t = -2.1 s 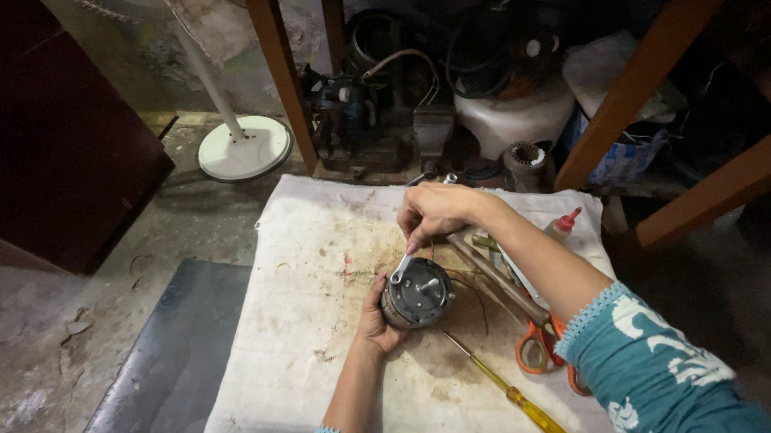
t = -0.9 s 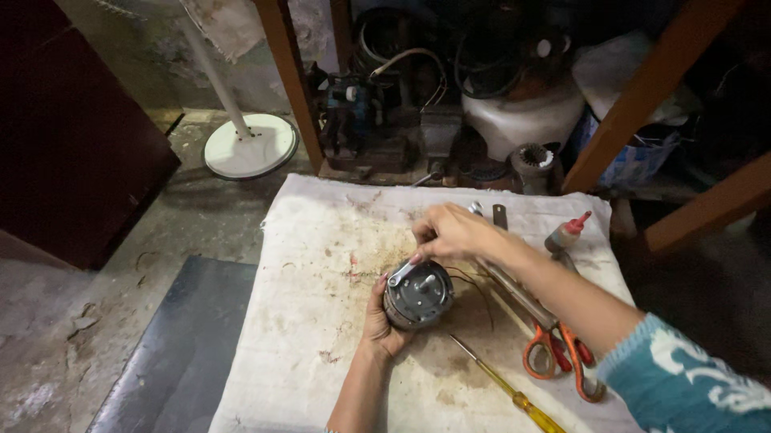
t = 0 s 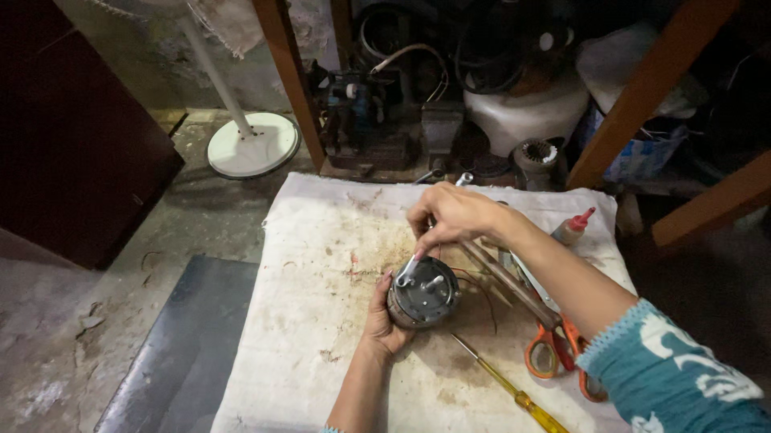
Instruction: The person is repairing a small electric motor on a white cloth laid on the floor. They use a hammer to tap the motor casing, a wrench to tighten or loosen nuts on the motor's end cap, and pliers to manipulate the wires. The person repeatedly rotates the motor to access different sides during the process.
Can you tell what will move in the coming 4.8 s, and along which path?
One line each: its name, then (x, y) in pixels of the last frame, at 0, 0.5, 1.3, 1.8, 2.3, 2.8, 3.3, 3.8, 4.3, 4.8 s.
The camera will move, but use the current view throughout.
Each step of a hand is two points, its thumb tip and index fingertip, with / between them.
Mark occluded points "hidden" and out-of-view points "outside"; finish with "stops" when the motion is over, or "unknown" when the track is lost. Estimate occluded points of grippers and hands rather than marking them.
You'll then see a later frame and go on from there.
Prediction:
silver ring wrench: (434, 230) (399, 219) (425, 234) (460, 276) (443, 236) (433, 232) (420, 228) (423, 232) (457, 279) (506, 221)
right hand: (420, 258)/(427, 242) (400, 256)/(402, 233) (411, 258)/(423, 238) (433, 276)/(453, 273) (427, 257)/(429, 248) (420, 257)/(424, 244) (411, 259)/(413, 241) (411, 258)/(419, 241) (427, 279)/(450, 275) (474, 225)/(480, 222)

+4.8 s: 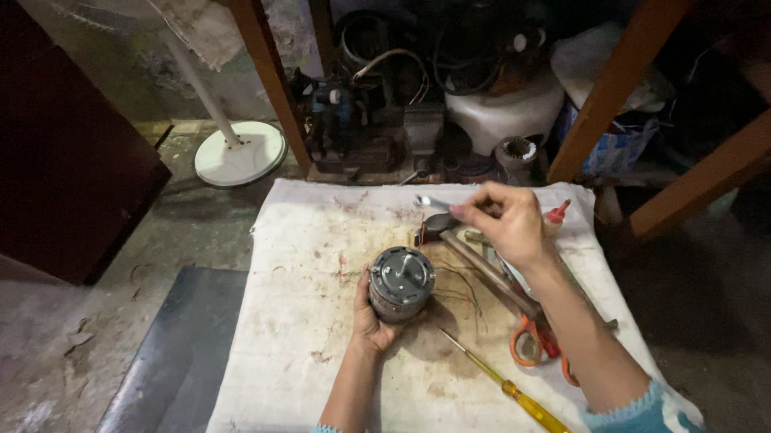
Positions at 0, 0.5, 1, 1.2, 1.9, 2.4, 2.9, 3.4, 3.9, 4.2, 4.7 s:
silver ring wrench: (482, 213) (491, 262) (478, 239) (489, 263) (457, 348) (442, 360) (431, 239) (411, 224) (397, 219) (405, 228) (417, 234)
left hand: (363, 270)/(398, 261) (364, 269)/(397, 262) (366, 267)/(397, 260) (363, 269)/(398, 262) (365, 273)/(389, 265) (364, 272)/(389, 263) (375, 274)/(399, 269) stops
right hand: (452, 218)/(458, 215) (468, 270)/(471, 268) (457, 261)/(463, 251) (459, 272)/(480, 270) (444, 310)/(447, 320) (432, 338)/(433, 342) (409, 259)/(415, 249) (397, 259)/(404, 242) (389, 259)/(392, 239) (397, 260)/(395, 250) (400, 260)/(415, 238)

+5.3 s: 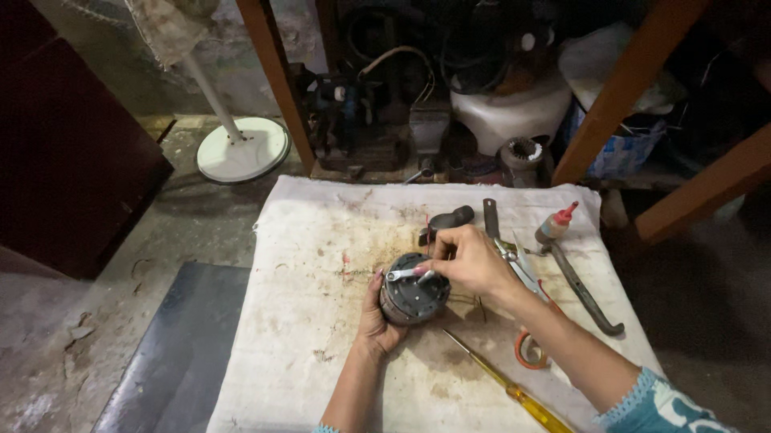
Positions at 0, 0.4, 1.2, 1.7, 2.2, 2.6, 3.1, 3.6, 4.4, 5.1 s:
silver ring wrench: (452, 265) (513, 268) (474, 240) (495, 257) (489, 341) (503, 345) (443, 240) (420, 224) (453, 275) (511, 272)
right hand: (418, 267)/(443, 266) (481, 269)/(485, 265) (461, 271)/(464, 261) (469, 276)/(481, 266) (465, 311)/(477, 329) (479, 314)/(489, 325) (422, 268)/(420, 258) (406, 264)/(408, 245) (410, 276)/(438, 275) (477, 286)/(487, 283)

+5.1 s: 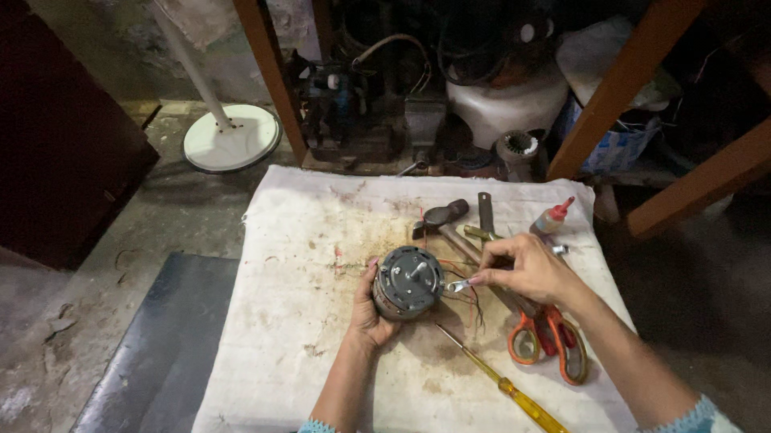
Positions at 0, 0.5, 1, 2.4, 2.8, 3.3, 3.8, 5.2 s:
silver ring wrench: (507, 268) (480, 240) (487, 254) (532, 280) (478, 232) (456, 214) (451, 215) (472, 274)
left hand: (373, 263)/(400, 256) (375, 262)/(401, 257) (376, 265)/(400, 262) (357, 268)/(401, 259) (366, 265)/(406, 264) (378, 270)/(408, 272) (380, 270)/(404, 265) (383, 274)/(405, 266)
right hand: (473, 283)/(482, 279) (458, 270)/(465, 259) (464, 277)/(472, 268) (502, 259)/(500, 268) (438, 247)/(439, 240) (419, 248)/(423, 238) (421, 249)/(422, 241) (440, 272)/(457, 267)

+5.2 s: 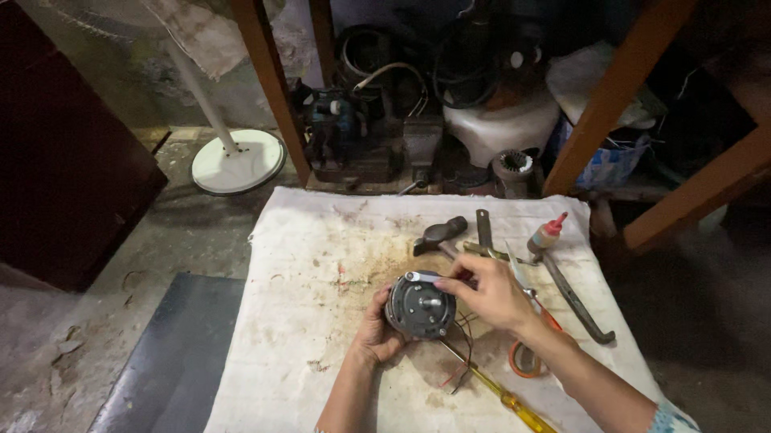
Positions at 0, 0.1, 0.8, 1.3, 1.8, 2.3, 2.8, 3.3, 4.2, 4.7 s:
small gray electric motor: (419, 307) (423, 306) (421, 307) (417, 298) (412, 293) stops
silver ring wrench: (470, 286) (477, 279) (446, 225) (460, 249) (471, 279) (499, 296) (474, 265) (478, 372) (498, 276) (472, 265)
right hand: (439, 285)/(455, 280) (450, 278)/(453, 278) (425, 261)/(435, 241) (428, 261)/(455, 251) (438, 262)/(455, 274) (471, 305)/(486, 299) (457, 294)/(468, 273) (452, 330)/(463, 350) (470, 294)/(469, 290) (454, 295)/(451, 284)

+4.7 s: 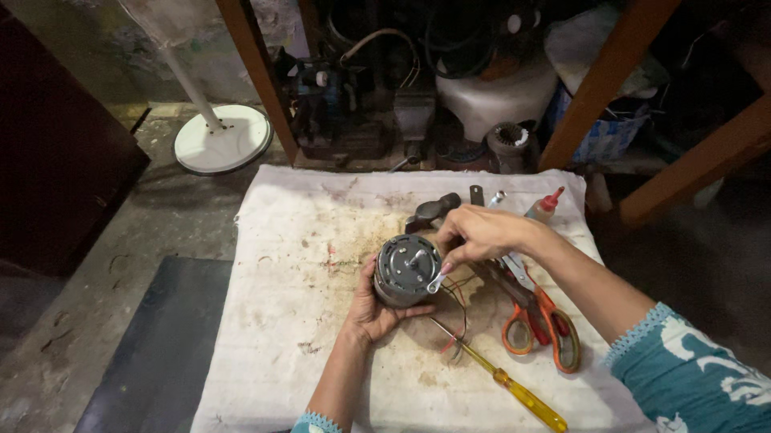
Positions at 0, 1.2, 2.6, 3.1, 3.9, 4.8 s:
small gray electric motor: (406, 272) (404, 273) (415, 294) (410, 283) (407, 275) (404, 273)
silver ring wrench: (467, 243) (433, 361) (450, 215) (467, 277) (475, 267) (457, 239)
left hand: (368, 258)/(408, 253) (368, 261)/(399, 255) (383, 274)/(401, 267) (376, 267)/(410, 261) (368, 261)/(410, 255) (369, 258)/(410, 254)
right hand: (448, 274)/(444, 262) (433, 319)/(419, 334) (425, 252)/(423, 241) (421, 261)/(436, 261) (434, 253)/(442, 256) (442, 280)/(439, 264)

